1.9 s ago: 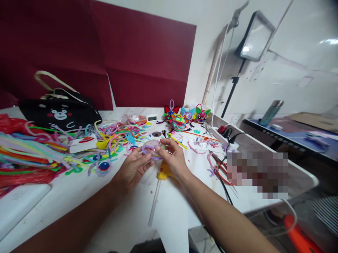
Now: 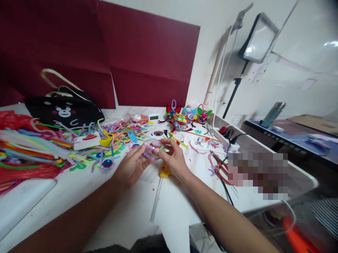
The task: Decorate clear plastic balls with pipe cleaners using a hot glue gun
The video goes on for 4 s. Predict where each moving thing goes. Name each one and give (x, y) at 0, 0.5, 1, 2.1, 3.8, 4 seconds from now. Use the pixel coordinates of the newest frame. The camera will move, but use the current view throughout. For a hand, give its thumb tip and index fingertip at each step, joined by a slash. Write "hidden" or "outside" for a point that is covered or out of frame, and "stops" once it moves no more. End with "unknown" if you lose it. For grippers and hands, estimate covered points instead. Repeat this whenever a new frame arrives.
clear plastic ball with purple pipe cleaner: (153, 148) (146, 142) (147, 141) (154, 143) stops
yellow hot glue gun: (165, 171) (167, 167) (171, 162) (179, 157) (179, 157) hidden
left hand: (147, 146)/(146, 144) (143, 140)/(141, 144) (143, 142)/(140, 145) (150, 148)/(148, 152) stops
right hand: (155, 149)/(160, 142) (175, 171)/(172, 166) (182, 171)/(175, 163) (183, 171)/(177, 171) (183, 170)/(187, 172) unknown

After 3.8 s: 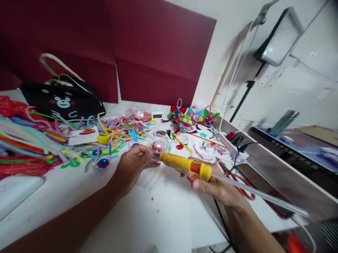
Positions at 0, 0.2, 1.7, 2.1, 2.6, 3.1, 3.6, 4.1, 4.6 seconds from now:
clear plastic ball with purple pipe cleaner: (161, 148) (160, 148) (151, 144) (149, 144) (151, 145) (153, 147) (156, 148) (156, 151) (155, 152)
yellow hot glue gun: (186, 166) hidden (185, 157) (179, 163) (176, 173) (175, 177) stops
left hand: (155, 152)/(151, 156) (155, 151)/(151, 156) (144, 142)/(143, 145) (139, 142)/(138, 143) (140, 143)/(138, 141) (142, 145)/(144, 141) (144, 147)/(148, 140) (145, 147)/(150, 142) (147, 146)/(148, 146)

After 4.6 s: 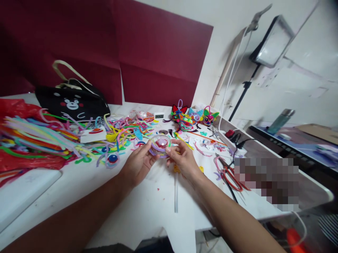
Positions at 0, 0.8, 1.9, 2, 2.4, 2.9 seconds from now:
left hand: (152, 142)/(154, 141) (155, 142)/(156, 146) (157, 145)/(154, 149) (157, 144)/(155, 149) (158, 143)/(157, 148) (159, 147)/(160, 149)
right hand: (165, 148)/(170, 143) (163, 156)/(157, 148) (164, 158)/(158, 148) (164, 158)/(158, 148) (167, 153)/(165, 141) (158, 157)/(167, 138)

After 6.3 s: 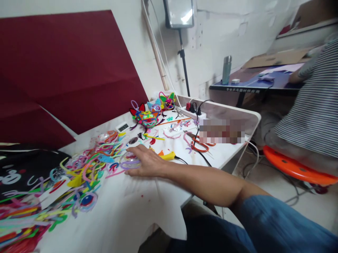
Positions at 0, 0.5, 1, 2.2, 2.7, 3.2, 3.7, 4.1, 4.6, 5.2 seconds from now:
clear plastic ball with purple pipe cleaner: (130, 161) (131, 159) (127, 155) (116, 160) (116, 161) (112, 163) (113, 160) stops
yellow hot glue gun: (160, 155) (160, 155) (160, 155) (160, 155) (158, 160) (160, 154) (154, 156) (152, 155) (154, 158) (156, 155)
right hand: (123, 175)/(124, 151) (125, 172)/(126, 148) (124, 164)/(125, 142) (136, 154)/(132, 148) (162, 162)/(157, 158) (163, 162)/(158, 158) (145, 171)/(137, 164) (136, 173)/(140, 172) (138, 175)/(143, 177) (144, 170)/(141, 172)

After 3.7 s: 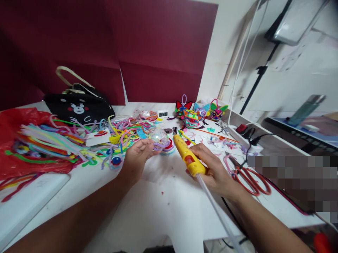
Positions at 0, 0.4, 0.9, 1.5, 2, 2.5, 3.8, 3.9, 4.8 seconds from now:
yellow hot glue gun: (189, 157) (189, 156) (189, 160) (191, 158) (191, 157) (191, 158) (189, 164) stops
left hand: (156, 144)/(153, 145) (155, 145)/(154, 146) (157, 147)/(157, 148) stops
right hand: (188, 171)/(185, 159) (188, 170)/(184, 169) (191, 174)/(185, 176) (193, 172)/(182, 169) (193, 171)/(185, 170) (194, 172)/(188, 171) (191, 180)/(190, 174) stops

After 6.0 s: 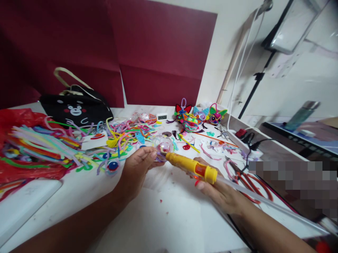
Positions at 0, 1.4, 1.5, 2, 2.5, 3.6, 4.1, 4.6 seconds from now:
yellow hot glue gun: (192, 167) (192, 164) (192, 163) (193, 165) (187, 178) (178, 182) stops
right hand: (199, 187)/(187, 178) (198, 180)/(183, 173) (199, 178)/(184, 173) (200, 181)/(187, 174) (186, 191)/(184, 178) (166, 156)/(166, 157) (162, 154)/(164, 157) (164, 154)/(165, 157)

